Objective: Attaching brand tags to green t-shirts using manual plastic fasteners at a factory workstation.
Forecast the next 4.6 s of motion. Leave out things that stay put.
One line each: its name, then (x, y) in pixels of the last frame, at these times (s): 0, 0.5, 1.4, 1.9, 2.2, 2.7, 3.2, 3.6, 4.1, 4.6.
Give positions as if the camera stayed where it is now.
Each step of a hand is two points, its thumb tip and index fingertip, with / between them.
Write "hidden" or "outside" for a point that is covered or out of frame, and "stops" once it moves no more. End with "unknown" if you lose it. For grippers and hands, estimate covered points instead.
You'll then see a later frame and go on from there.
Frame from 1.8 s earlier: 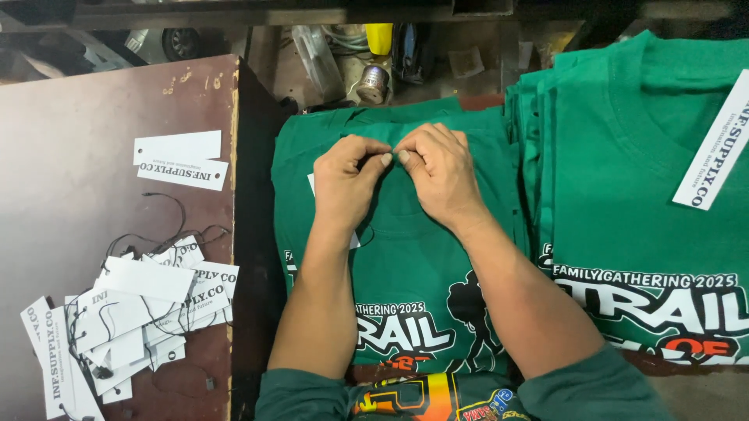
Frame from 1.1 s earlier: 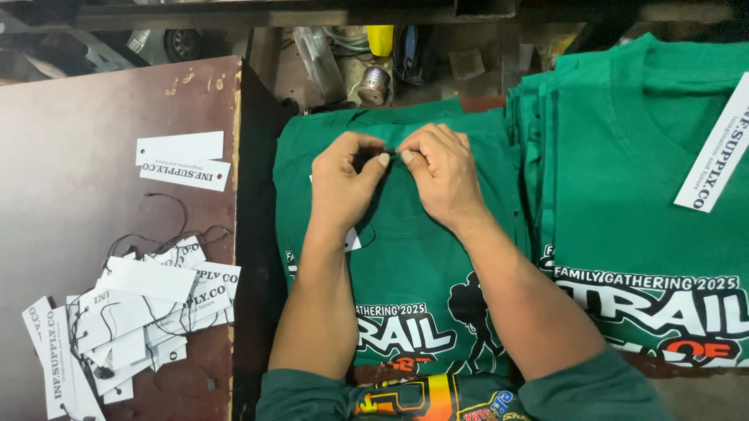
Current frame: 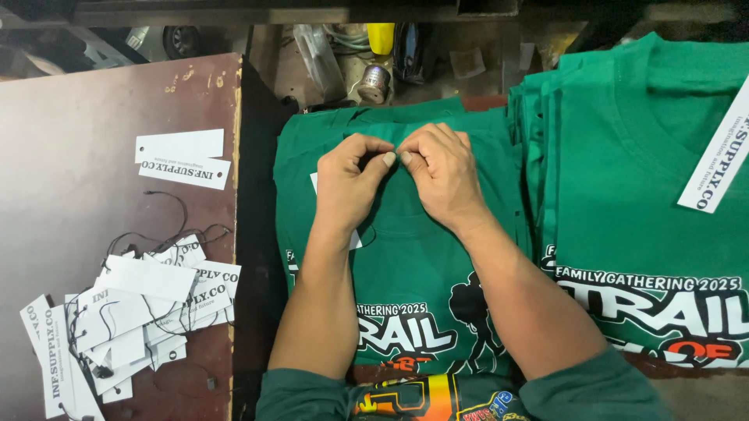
white brand tag with black string: (336, 210) (336, 211) (335, 211) (336, 211) (335, 210) (358, 217) (367, 217) stops
left hand: (389, 156)/(392, 148) (383, 156)/(388, 145) (384, 159)/(389, 150) (374, 148)/(382, 139) (382, 151)/(384, 143) (361, 146)/(365, 122) (384, 157)/(381, 162) (390, 158)/(389, 162) stops

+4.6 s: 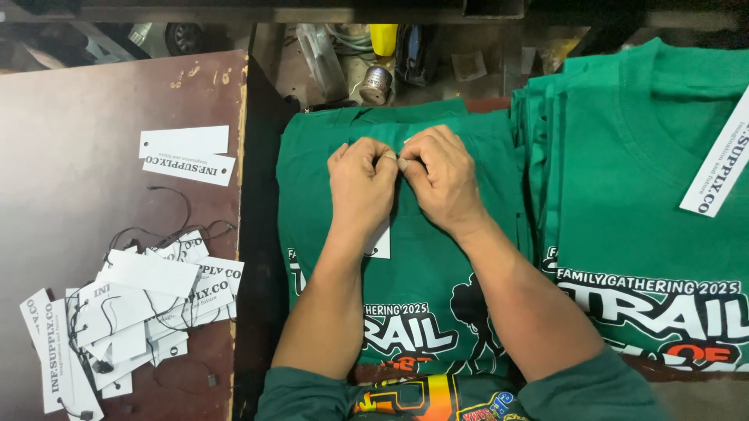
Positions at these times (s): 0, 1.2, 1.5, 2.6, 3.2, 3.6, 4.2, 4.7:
green printed t-shirt: (404, 257) (392, 253) (392, 253) (392, 253) (397, 246) (395, 243) (397, 245) (407, 210)
white brand tag with black string: (376, 216) (378, 178) (378, 181) (364, 179) (364, 179) (364, 179) (364, 179) (327, 139)
left hand: (391, 157)/(391, 165) (378, 139)/(363, 140) (376, 134)/(353, 122) (421, 335)/(431, 298) (404, 352)/(406, 314) (439, 360)/(456, 334) (432, 366)/(446, 347) (407, 346)/(454, 305)
right hand: (398, 156)/(407, 164) (539, 147)/(536, 158) (581, 209)/(583, 220) (538, 334)/(497, 304) (548, 267)/(544, 213) (454, 274)/(446, 237) (450, 266)/(450, 227) (476, 206)/(460, 138)

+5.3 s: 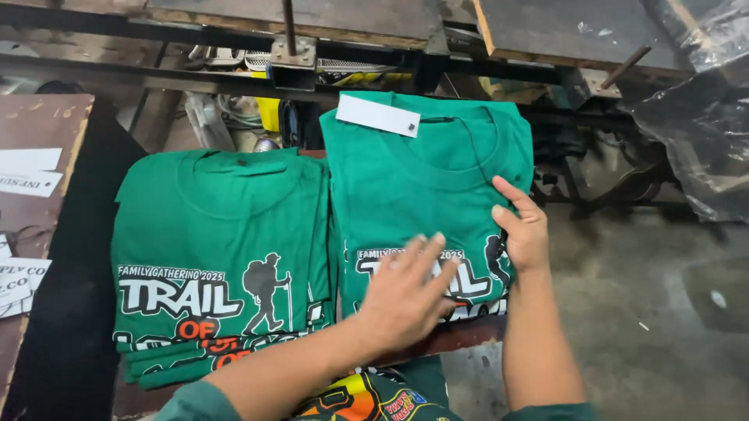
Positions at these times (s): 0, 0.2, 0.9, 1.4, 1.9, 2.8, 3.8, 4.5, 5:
white brand tag with black string: outside outside outside outside outside hidden (10, 181) (117, 261) (93, 287)
left hand: (456, 299)/(458, 261) (419, 233)/(398, 185) (371, 310)/(369, 254) (59, 191)/(31, 200) outside (18, 158)/(35, 163) (106, 195)/(125, 187) (258, 285)/(239, 246) (225, 348)/(228, 314)
right hand: (499, 210)/(504, 180) (501, 209)/(511, 180) (427, 215)/(454, 173) (14, 249)/outside outside outside (207, 212)/(150, 219) (254, 257)/(253, 245) (265, 267)/(252, 265)

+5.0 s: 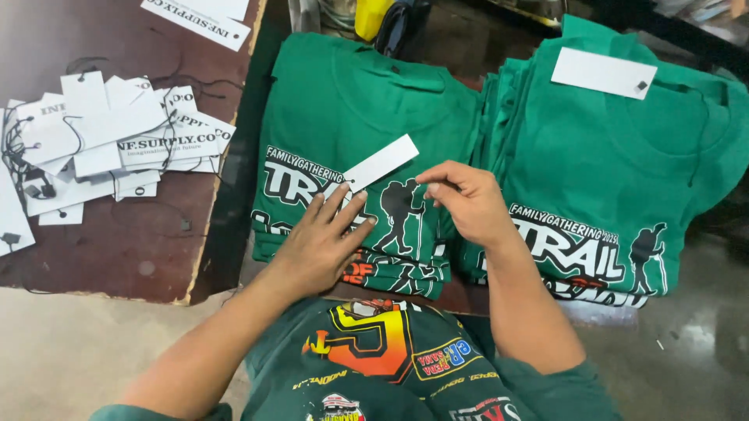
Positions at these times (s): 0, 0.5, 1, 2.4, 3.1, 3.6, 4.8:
white brand tag with black string: (380, 163) (382, 181) (382, 181) (382, 181) (320, 134) (291, 142) hidden
green printed t-shirt: (365, 146) (363, 150) (367, 152) (372, 227) (373, 215) (379, 204) (379, 202)
left hand: (360, 253)/(373, 222) (357, 219)/(354, 216) (337, 205)/(339, 192) (364, 298)/(351, 254) (336, 175)/(308, 149) (402, 112)/(405, 95) (388, 73)/(390, 67)
right hand: (428, 187)/(418, 180) (376, 242)/(388, 219) (423, 223)/(425, 214) (414, 312)/(404, 286) (458, 152)/(454, 141) (406, 105)/(410, 96) (434, 73)/(430, 73)

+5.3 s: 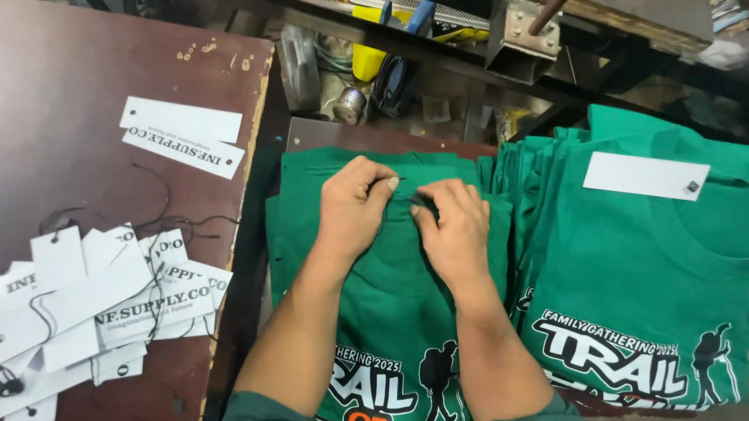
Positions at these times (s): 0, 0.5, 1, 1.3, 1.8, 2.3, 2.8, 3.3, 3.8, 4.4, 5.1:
left hand: (394, 180)/(397, 178) (399, 186)/(400, 186) (406, 185)/(405, 189) (403, 188)/(400, 189) (405, 194)/(399, 197) (403, 192)/(397, 195) (407, 199)/(404, 200) (411, 200)/(409, 200) (411, 194)/(405, 198) stops
right hand: (415, 208)/(419, 194) (417, 206)/(420, 202) (418, 203)/(421, 198) (415, 210)/(421, 208) (417, 203)/(424, 202) (416, 213)/(422, 212) (415, 217)/(418, 208) (422, 203)/(426, 207) (416, 205)/(424, 202) (431, 200)/(430, 198) (431, 200)/(430, 199)

